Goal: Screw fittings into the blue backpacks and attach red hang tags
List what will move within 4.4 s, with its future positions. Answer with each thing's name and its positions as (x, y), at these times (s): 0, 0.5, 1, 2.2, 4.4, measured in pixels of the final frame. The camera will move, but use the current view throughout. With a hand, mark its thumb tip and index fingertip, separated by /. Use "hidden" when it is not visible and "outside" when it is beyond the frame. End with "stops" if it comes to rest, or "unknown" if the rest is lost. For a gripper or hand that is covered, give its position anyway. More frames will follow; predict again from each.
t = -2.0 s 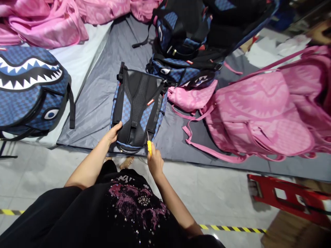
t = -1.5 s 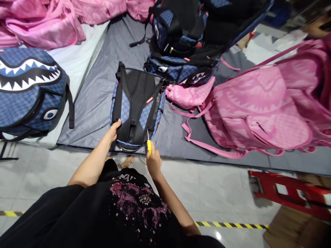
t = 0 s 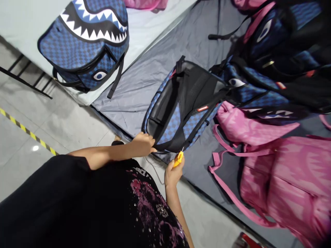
yellow-handled tool: (178, 159) (182, 160) (167, 168) (172, 177) (175, 135)
blue checkered shark backpack: (184, 107) (188, 105) (187, 106) (183, 104) (211, 100)
left hand: (157, 151)/(153, 146) (155, 131)/(152, 123) (161, 143)/(167, 136) (156, 141)/(168, 130) (229, 109)/(208, 110)
right hand: (173, 160)/(182, 155) (178, 161)/(178, 158) (165, 175)/(167, 167) (169, 181)/(168, 178) (182, 134)/(171, 136)

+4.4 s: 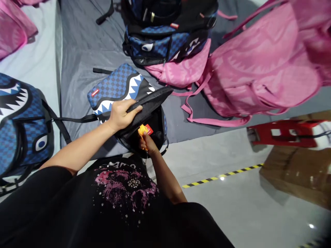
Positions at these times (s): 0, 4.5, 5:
yellow-handled tool: (143, 132) hidden (169, 116)
blue checkered shark backpack: (129, 107) hidden outside
blue checkered shark backpack: (167, 41) (176, 35) (123, 120)
left hand: (143, 107)/(136, 111) (164, 25)/(159, 26) (133, 138)/(124, 121)

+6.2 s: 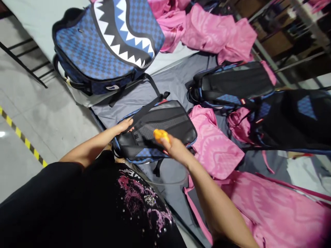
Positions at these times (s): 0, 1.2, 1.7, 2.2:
yellow-handled tool: (161, 136) (204, 188) (147, 182) (146, 177)
blue checkered shark backpack: (155, 131) (166, 133) (167, 137) (166, 137)
left hand: (135, 121)/(137, 123) (159, 168)/(164, 159) (139, 126)/(136, 129) (140, 133)/(141, 136)
right hand: (164, 136)/(163, 134) (199, 194)/(199, 193) (143, 186)/(143, 187) (141, 177)/(145, 181)

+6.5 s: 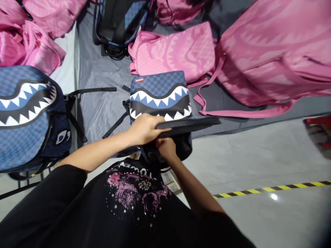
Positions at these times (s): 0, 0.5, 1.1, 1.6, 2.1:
yellow-handled tool: hidden (152, 149) (167, 121) (152, 124) (153, 127)
blue checkered shark backpack: (160, 114) (144, 105) (122, 111) (121, 107) (123, 101)
left hand: (166, 125)/(164, 129) (138, 91)/(136, 96) (109, 103)/(109, 108) (121, 99)/(121, 105) (124, 94)/(122, 98)

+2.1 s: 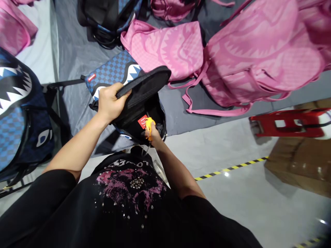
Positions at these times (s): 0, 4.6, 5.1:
blue checkered shark backpack: (126, 99) hidden (11, 116)
blue checkered shark backpack: (108, 19) outside (96, 80)
left hand: (127, 91)/(124, 95) (120, 31)/(111, 24) (121, 112)/(122, 102)

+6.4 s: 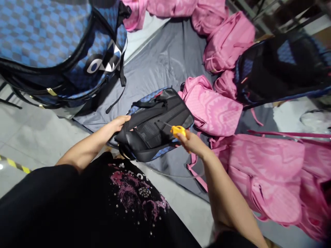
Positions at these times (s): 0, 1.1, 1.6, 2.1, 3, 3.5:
yellow-handled tool: (177, 131) (198, 174) (173, 181) (151, 165) (153, 162) (144, 193)
blue checkered shark backpack: (154, 125) (161, 127) (168, 131) (163, 127) (165, 122) (165, 123)
left hand: (136, 118)/(137, 121) (154, 141)/(156, 143) (144, 131)/(145, 125) (134, 125)/(138, 128) (134, 119)/(144, 129) (132, 117)/(145, 130)
right hand: (169, 136)/(168, 137) (201, 174)/(198, 174) (173, 186)/(175, 186) (151, 172)/(155, 167) (150, 169)/(156, 164) (140, 193)/(144, 187)

